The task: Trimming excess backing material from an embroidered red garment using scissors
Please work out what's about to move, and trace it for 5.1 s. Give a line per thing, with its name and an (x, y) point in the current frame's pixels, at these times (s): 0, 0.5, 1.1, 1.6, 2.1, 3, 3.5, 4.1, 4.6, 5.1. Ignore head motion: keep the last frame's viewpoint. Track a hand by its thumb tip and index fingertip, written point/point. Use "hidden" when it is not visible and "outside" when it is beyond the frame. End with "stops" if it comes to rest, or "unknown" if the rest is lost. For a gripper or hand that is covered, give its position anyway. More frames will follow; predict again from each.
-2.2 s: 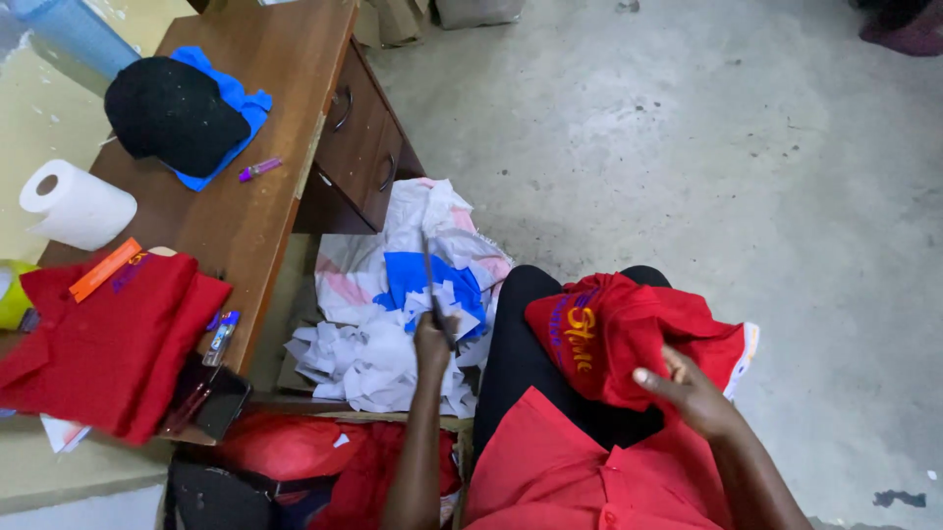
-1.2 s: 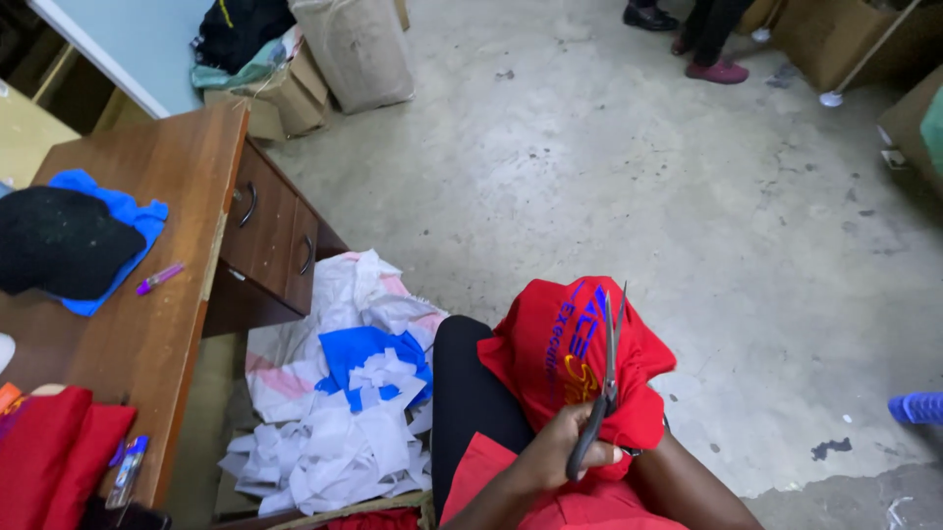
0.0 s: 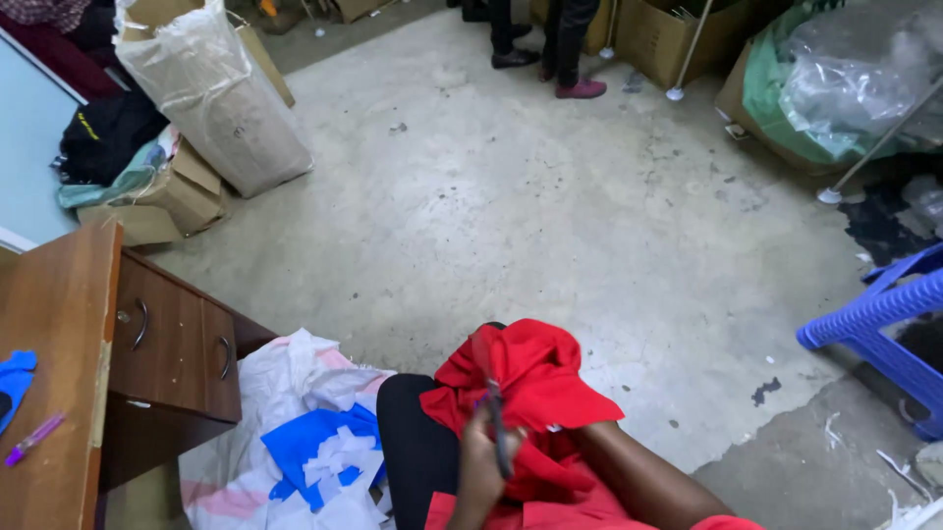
black-handled scissors: (492, 395) (416, 345) (446, 386) (429, 363) (425, 396) (485, 390) (538, 354) (551, 360) (522, 354) (336, 450)
red embroidered garment: (523, 390) (505, 395) (511, 382) (516, 386) (508, 375) (496, 394) (498, 392) (498, 395) (511, 393) (501, 388)
long white backing strip: hidden (561, 354) (572, 330) (588, 323) (558, 330) (557, 353) (556, 350) (563, 370) (765, 286) (420, 450)
left hand: (525, 430)/(516, 407) (427, 386)/(413, 382) (497, 393)/(484, 377) (484, 384)/(472, 381) (478, 400)/(465, 401) (500, 404)/(494, 396) (527, 392)/(523, 386) (539, 389)/(531, 385) (529, 389)/(521, 384) (405, 444)/(390, 446)
right hand: (524, 430)/(517, 418) (571, 333)/(568, 331) (611, 290)/(605, 291) (641, 296)/(662, 283) (527, 374)/(523, 358) (537, 402)/(538, 389) (546, 395)/(550, 398) (563, 397)/(562, 400) (718, 337)/(730, 330) (490, 419)/(483, 415)

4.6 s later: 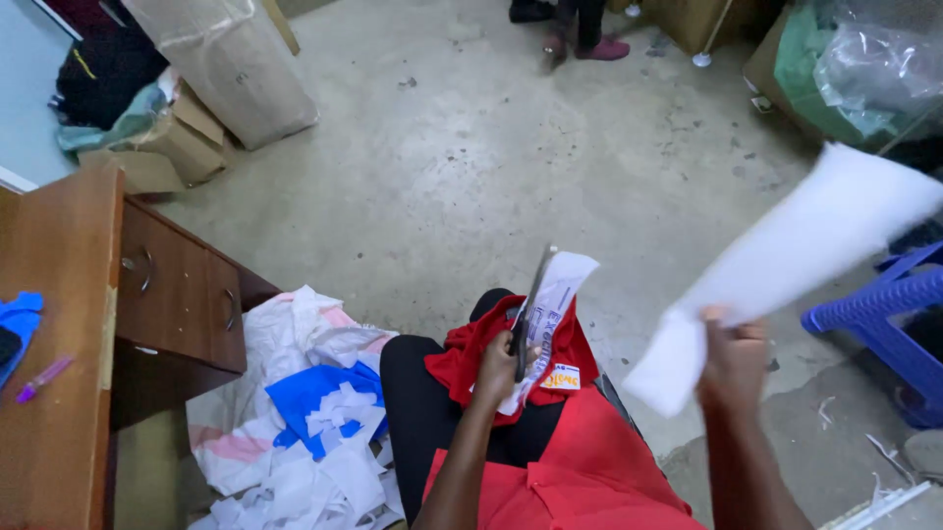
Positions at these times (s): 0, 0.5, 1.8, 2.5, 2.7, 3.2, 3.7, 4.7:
black-handled scissors: (526, 317) (336, 398) (478, 412) (385, 328) (398, 362) (483, 461) (494, 441) (491, 422)
long white backing strip: (788, 262) (419, 403) hidden hidden hidden hidden hidden hidden
small white backing scrap: hidden hidden hidden hidden hidden (529, 336) (529, 334) (506, 376)
left hand: (531, 351)/(523, 346) (404, 396)/(390, 397) (497, 461)/(492, 452) (421, 365)/(407, 368) (434, 389)/(424, 389) (473, 518)/(468, 517) (483, 498)/(482, 500) (497, 470)/(485, 475)
right hand: (733, 311)/(744, 305) (492, 377)/(485, 373) (511, 363)/(528, 378) (553, 365)/(560, 370) (545, 349)/(546, 357) (531, 350)/(542, 359) (532, 347)/(537, 360) (504, 395)/(503, 404)

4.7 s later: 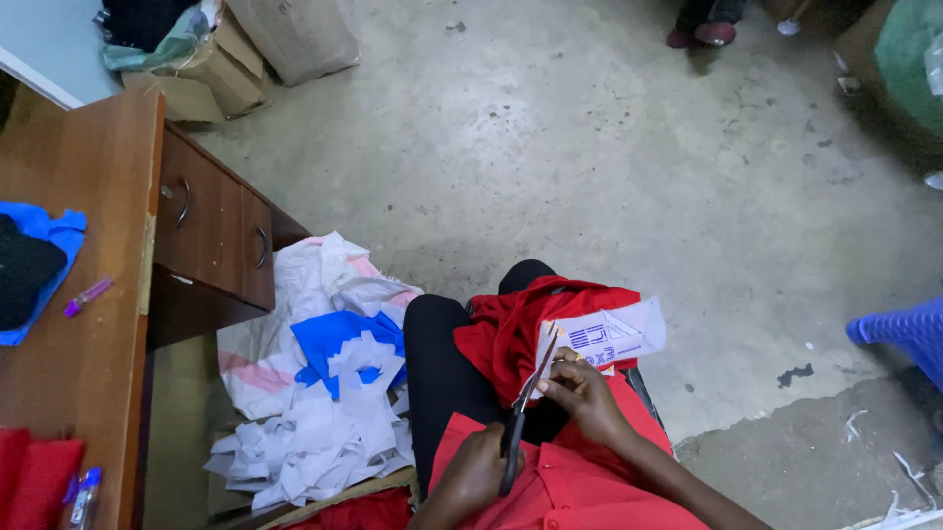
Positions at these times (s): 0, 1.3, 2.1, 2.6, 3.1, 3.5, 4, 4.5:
black-handled scissors: (520, 403) (498, 429) (513, 416) (498, 370) (418, 391) (298, 401) (530, 375) (521, 337)
small white backing scrap: (542, 361) (540, 377) (534, 409) (536, 409) (452, 385) hidden hidden hidden
left hand: (521, 452)/(509, 455) (471, 477)/(464, 475) (498, 468)/(488, 470) (526, 426)/(511, 416) (448, 403)/(438, 399) (338, 389)/(341, 401) (542, 425)/(539, 417) (553, 376)/(537, 363)
right hand: (538, 380)/(537, 389) (539, 391)/(540, 398) (528, 422)/(525, 431) (527, 418)/(520, 417) (528, 402)/(509, 398) (604, 321)/(599, 307) (548, 326)/(555, 309) (586, 346)/(586, 336)

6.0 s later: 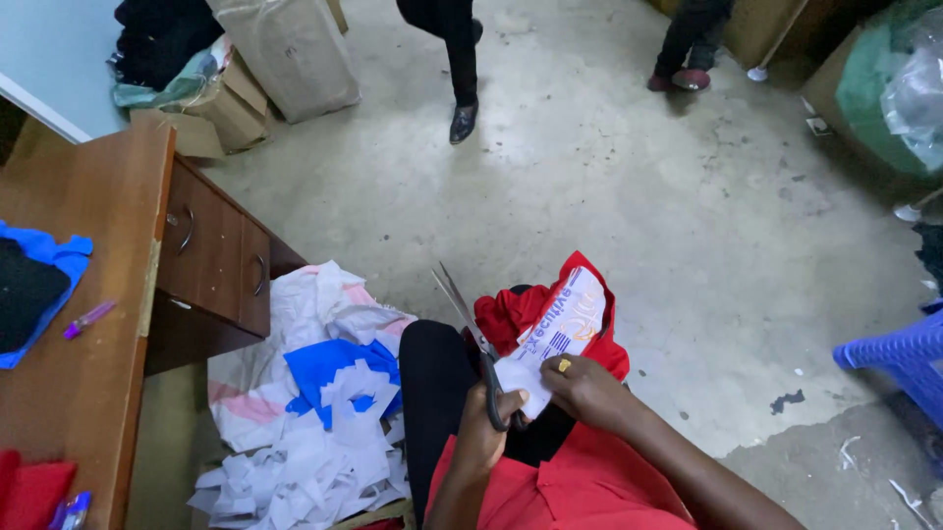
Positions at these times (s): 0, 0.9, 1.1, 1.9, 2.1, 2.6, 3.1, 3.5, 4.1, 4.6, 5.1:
black-handled scissors: (483, 350) (543, 410) (540, 417) (540, 371) (542, 368) (528, 371) (518, 384) (517, 402) (520, 388) (514, 388) (477, 377)
red embroidered garment: (553, 324) (533, 330) (535, 329) (537, 327) (536, 327) (534, 324) (535, 323) (535, 326) (533, 324) (534, 325) (540, 329)
squarish white backing piece: (523, 383) (603, 304) (600, 303) (583, 324) (586, 327) (574, 346) (557, 360) (567, 360) (563, 372) (549, 381) (528, 391)
left hand: (526, 392)/(526, 386) (530, 467)/(530, 467) (521, 473)/(513, 474) (537, 419)/(525, 405) (537, 415)/(525, 408) (517, 423)/(506, 413) (503, 437)/(495, 424) (508, 450)/(502, 445) (516, 444)/(503, 437) (513, 440)/(500, 435) (516, 411)/(506, 400)
right hand: (542, 395)/(547, 382) (590, 315)/(580, 310) (588, 313)/(577, 309) (567, 340)/(558, 351) (567, 343)/(556, 347) (561, 360)/(567, 374) (560, 358)/(551, 351) (570, 355)/(560, 319) (559, 372)/(550, 341) (549, 382)/(544, 350) (532, 388)/(516, 365)

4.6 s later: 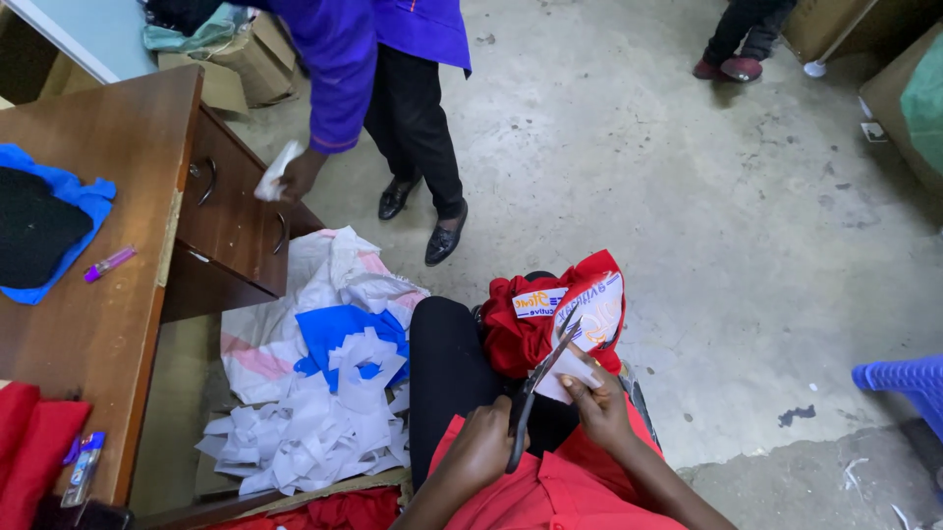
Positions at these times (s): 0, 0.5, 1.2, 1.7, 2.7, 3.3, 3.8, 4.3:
black-handled scissors: (530, 383) (495, 370) (305, 414) (176, 369) (112, 362) stops
red embroidered garment: (551, 317) (558, 321) (558, 321) (558, 321) (558, 329) (539, 344) (568, 358) (563, 348)
squarish white backing piece: (564, 377) (543, 386) hidden hidden hidden hidden hidden hidden
left hand: (521, 432)/(508, 425) (529, 405)/(519, 392) (338, 413)/(332, 425) (242, 392)/(221, 399) (446, 340)/(451, 334) (539, 364)/(553, 335) (575, 403)/(583, 370) (492, 335)/(487, 327)
right hand: (565, 378)/(562, 345) (548, 383)/(533, 358) (519, 405)/(509, 394) (502, 408)/(494, 398) (561, 373)/(556, 350) (564, 393)/(548, 384) (546, 371)/(556, 374) (546, 379)/(577, 364)

